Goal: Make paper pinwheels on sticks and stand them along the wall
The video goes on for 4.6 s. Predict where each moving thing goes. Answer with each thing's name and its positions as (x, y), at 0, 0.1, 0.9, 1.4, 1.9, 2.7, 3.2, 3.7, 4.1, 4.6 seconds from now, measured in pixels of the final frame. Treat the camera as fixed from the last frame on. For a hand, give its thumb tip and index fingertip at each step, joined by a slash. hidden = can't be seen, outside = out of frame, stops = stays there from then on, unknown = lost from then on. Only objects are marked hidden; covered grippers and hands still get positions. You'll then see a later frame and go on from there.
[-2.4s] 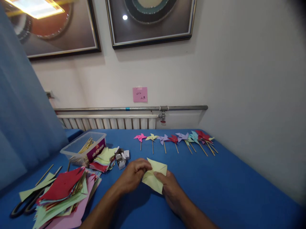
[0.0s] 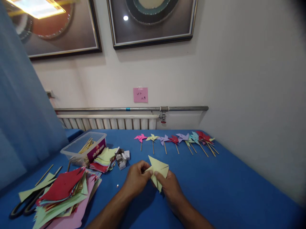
pale yellow paper pinwheel: (158, 172) (158, 172) (156, 173) (154, 172) (153, 174) (156, 175) (156, 175) (154, 174) (150, 169) (148, 169)
left hand: (151, 171)/(151, 172) (151, 170)/(150, 173) (153, 170)/(149, 174) (150, 171)/(148, 174) (149, 171)/(148, 174) (153, 172)/(150, 176) (155, 171)/(151, 176) (149, 171)/(148, 174) (145, 166)/(143, 169) (144, 166)/(142, 168)

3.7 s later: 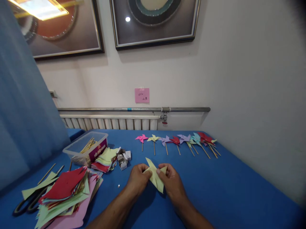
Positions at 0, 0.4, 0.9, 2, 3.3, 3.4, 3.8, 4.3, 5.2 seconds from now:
pale yellow paper pinwheel: (155, 174) (152, 170) (150, 169) (153, 171) (156, 173) stops
left hand: (151, 171)/(149, 174) (146, 167)/(145, 170) (145, 166)/(144, 168) (150, 169)/(148, 172) (154, 170)/(151, 174) stops
right hand: (157, 168)/(159, 168) (158, 169)/(157, 164) (158, 173)/(155, 160) (155, 170)/(157, 175) (156, 169)/(160, 158) (156, 168)/(161, 156) (154, 168)/(152, 168) stops

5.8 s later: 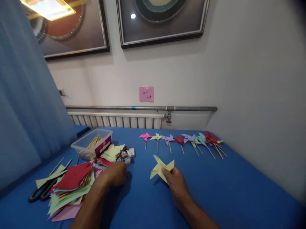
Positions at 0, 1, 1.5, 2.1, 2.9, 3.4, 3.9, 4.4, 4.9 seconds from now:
left hand: (121, 181)/(123, 181) (132, 173)/(134, 174) (133, 174)/(135, 177) (134, 171)/(135, 175) (133, 171)/(135, 174) (137, 174)/(141, 174) (137, 172)/(140, 175) (147, 166)/(148, 168) (155, 171)/(157, 173)

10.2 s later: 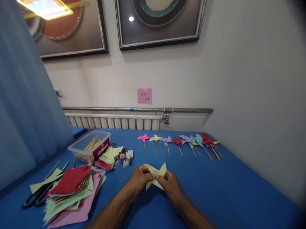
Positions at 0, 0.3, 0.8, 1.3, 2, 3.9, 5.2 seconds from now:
thin wooden stick: hidden hidden hidden hidden hidden (103, 133) (139, 167)
left hand: (158, 176)/(155, 176) (158, 175)/(154, 176) (156, 175)/(153, 176) (156, 174)/(153, 175) (154, 168)/(150, 174) (107, 135)/(109, 132) (142, 160)/(142, 161)
right hand: (154, 173)/(151, 171) (154, 173)/(152, 171) (154, 173)/(151, 169) (154, 173)/(154, 172) (155, 171)/(155, 170) (155, 172)/(155, 170) (156, 172)/(158, 170)

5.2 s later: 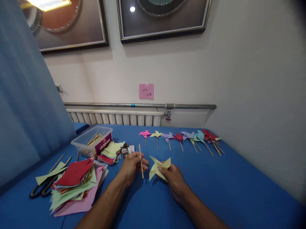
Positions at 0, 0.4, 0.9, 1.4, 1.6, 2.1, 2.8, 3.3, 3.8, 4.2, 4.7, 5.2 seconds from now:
thin wooden stick: (141, 161) (149, 168) (149, 169) (150, 169) (150, 169) (150, 169) (151, 170) (150, 169) (150, 169) stops
left hand: (143, 155)/(143, 155) (148, 170)/(151, 173) (149, 170)/(149, 174) (149, 170)/(149, 174) (148, 170)/(149, 175) (149, 170)/(150, 175) (149, 171)/(150, 175) (150, 170)/(150, 174) (149, 170)/(150, 174) (150, 171)/(151, 174) stops

